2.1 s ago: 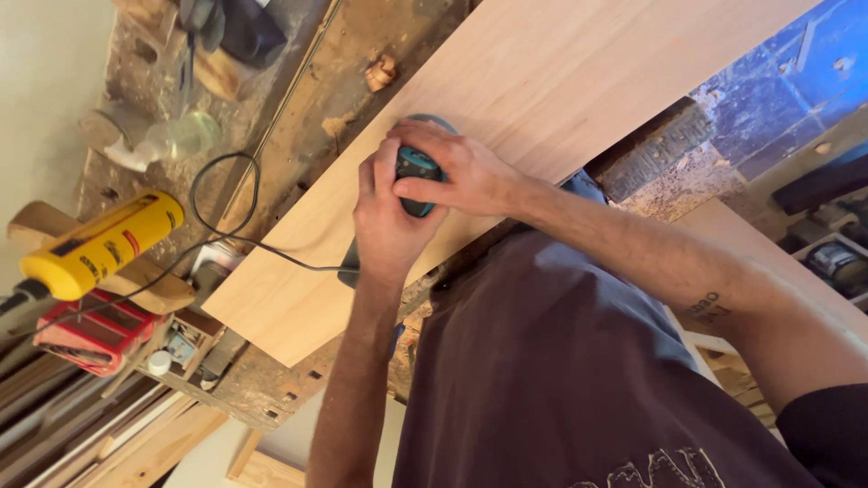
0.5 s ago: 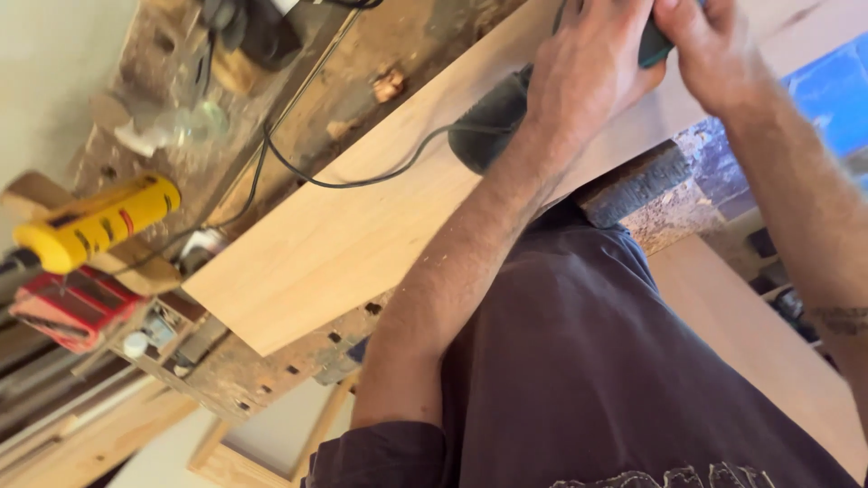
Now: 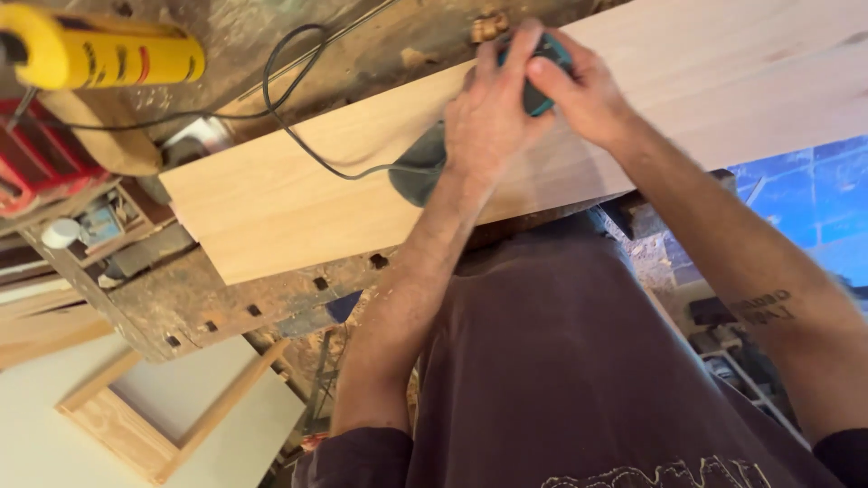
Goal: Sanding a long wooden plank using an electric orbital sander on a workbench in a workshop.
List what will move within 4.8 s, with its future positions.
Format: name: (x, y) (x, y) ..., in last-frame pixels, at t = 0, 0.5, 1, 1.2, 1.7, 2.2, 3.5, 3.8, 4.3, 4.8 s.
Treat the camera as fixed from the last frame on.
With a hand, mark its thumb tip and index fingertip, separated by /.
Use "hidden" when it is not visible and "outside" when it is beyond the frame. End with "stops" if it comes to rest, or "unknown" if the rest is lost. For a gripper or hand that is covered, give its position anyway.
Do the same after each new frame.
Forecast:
teal orbital sander: (529, 79) (322, 173) (283, 232) (301, 263) (318, 223) (431, 163) (705, 60) (578, 123) (339, 231) (236, 288)
long wooden plank: (556, 136) (556, 136) (530, 135) (556, 161) stops
left hand: (558, 103)/(538, 29) (347, 177)/(301, 135) (306, 248)/(259, 207) (322, 279)/(279, 240) (354, 232)/(304, 204) (446, 177)/(418, 139) (776, 24)/(799, 25) (627, 97)/(614, 92) (362, 224)/(336, 200) (266, 287)/(206, 262)
right hand: (531, 66)/(519, 38) (308, 145)/(308, 122) (310, 154)/(347, 158) (316, 191)/(340, 182) (302, 229)/(287, 202) (424, 164)/(414, 132) (812, 66)/(805, 58) (642, 114)/(625, 88) (341, 237)/(342, 204) (229, 288)/(225, 262)

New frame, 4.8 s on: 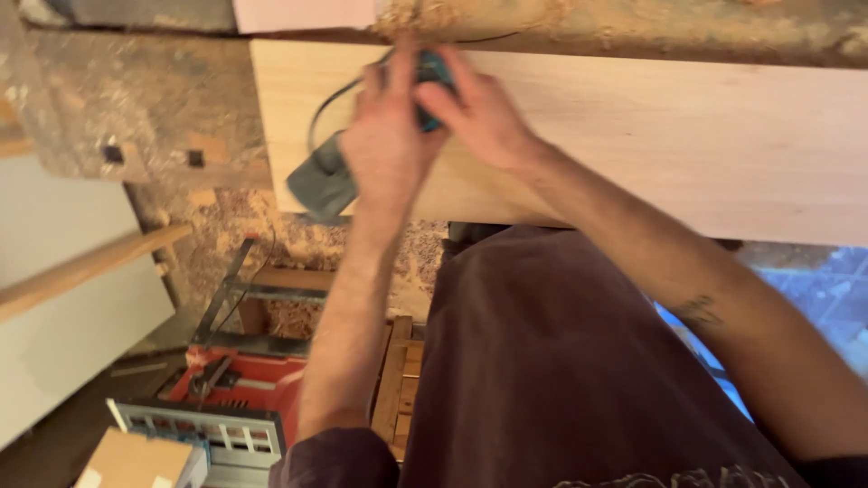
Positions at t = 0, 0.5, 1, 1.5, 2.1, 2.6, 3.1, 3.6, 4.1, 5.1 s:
teal orbital sander: (420, 98) (480, 85) (669, 82) outside outside outside outside outside (787, 187) (594, 205)
left hand: (449, 120)/(413, 34) (490, 114)/(458, 50) (645, 112)/(655, 44) outside outside unknown
right hand: (424, 90)/(425, 52) (483, 81)/(480, 43) (692, 80)/(686, 37) outside outside unknown

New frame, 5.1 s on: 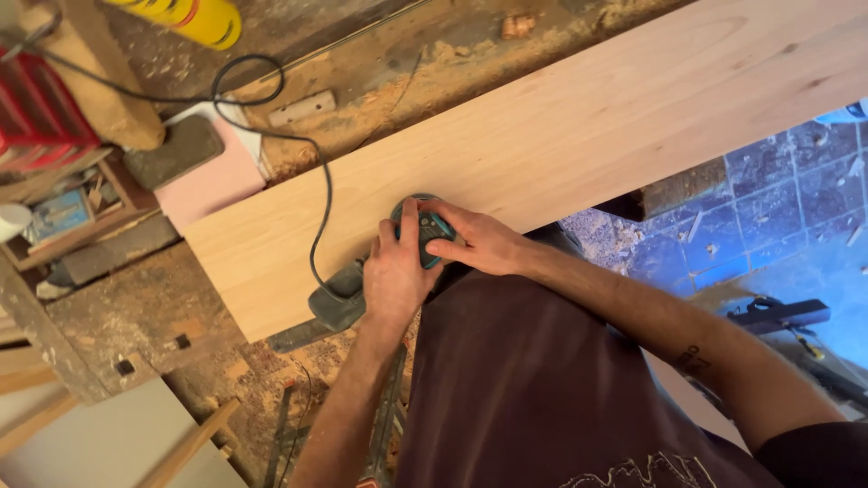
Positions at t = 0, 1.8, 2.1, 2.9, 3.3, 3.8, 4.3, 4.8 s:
teal orbital sander: (420, 235) (861, 0) outside (616, 88) (464, 168) (364, 215) (450, 136) (655, 29)
left hand: (436, 262)/(411, 200) outside outside (616, 131)/(613, 43) (477, 199)/(456, 125) (387, 234)/(341, 181) (469, 164)/(431, 107) (655, 61)/outside

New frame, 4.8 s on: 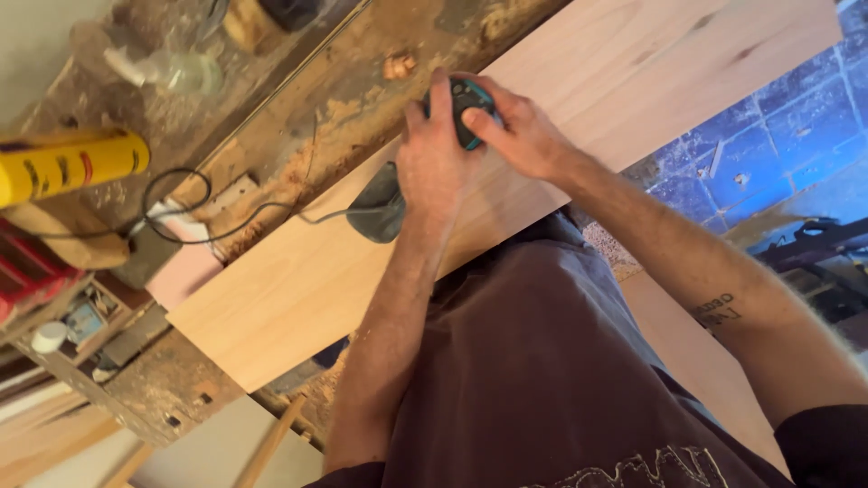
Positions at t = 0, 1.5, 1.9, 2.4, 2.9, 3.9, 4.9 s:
teal orbital sander: (458, 115) (565, 132) (396, 244) (301, 329) (215, 389) (246, 280) (529, 86)
long wooden plank: (522, 156) (522, 156) (522, 156) (522, 156) (522, 156) (499, 147) (522, 158)
left hand: (485, 130)/(442, 73) (581, 166)/(563, 87) (428, 271)/(375, 223) (326, 338)/(271, 322) (241, 380)/(183, 383) (270, 280)/(207, 274) (564, 108)/(515, 48)
right hand: (466, 114)/(453, 80) (597, 126)/(582, 103) (418, 239)/(413, 215) (307, 326)/(304, 308) (249, 386)/(246, 358) (423, 205)/(428, 156) (587, 148)/(608, 94)

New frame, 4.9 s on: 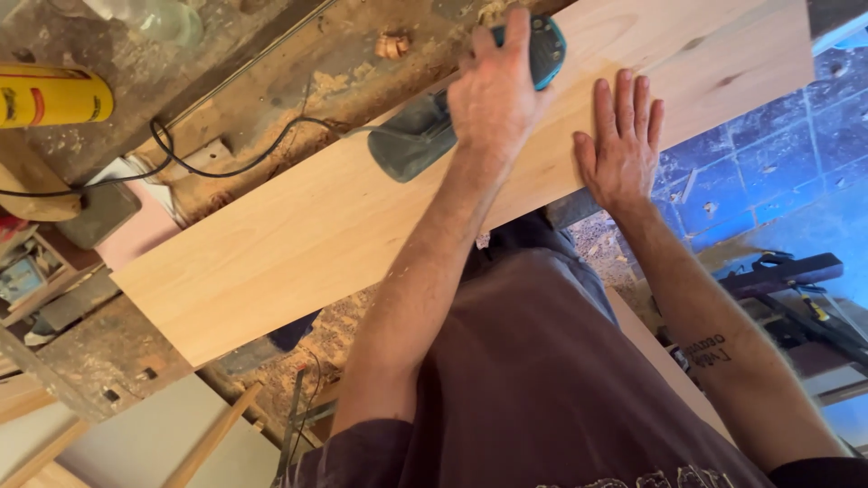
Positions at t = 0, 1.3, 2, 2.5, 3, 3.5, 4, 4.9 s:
teal orbital sander: (526, 57) (336, 284) (139, 387) (83, 369) (73, 326) (108, 386) (108, 393) (101, 295)
long wooden plank: (509, 156) (487, 153) (373, 188) (380, 181) (396, 175) (379, 184) (417, 166) (423, 164)
left hand: (558, 86)/(516, 13) (368, 302)/(328, 258) (161, 383)/(105, 386) (99, 366)/(35, 375) (74, 316)/(19, 329) (126, 383)/(63, 387) (128, 392)/(65, 393) (117, 291)/(62, 292)
right hand: (577, 131)/(604, 79) (470, 189)/(506, 144) (244, 300)/(267, 305) (273, 282)/(272, 288) (328, 257)/(311, 269) (283, 283)/(269, 287) (397, 219)/(420, 242) (363, 235)/(373, 208)

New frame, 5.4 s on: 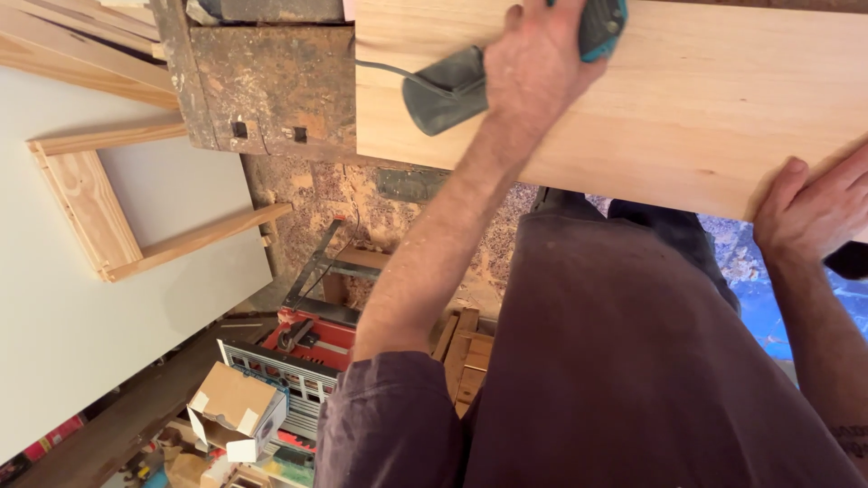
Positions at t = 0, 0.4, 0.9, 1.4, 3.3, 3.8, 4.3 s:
teal orbital sander: (580, 30) (497, 26) (356, 42) (511, 68) (504, 165) (409, 164) (347, 131)
long wooden plank: (678, 106) (679, 105) (679, 104) (693, 114) hidden (620, 119) hidden
left hand: (609, 62)/outside (525, 38)/(476, 1) (365, 48)/(300, 7) (538, 82)/(484, 32) (530, 192)/(493, 136) (436, 182)/(387, 133) (362, 143)/(314, 101)

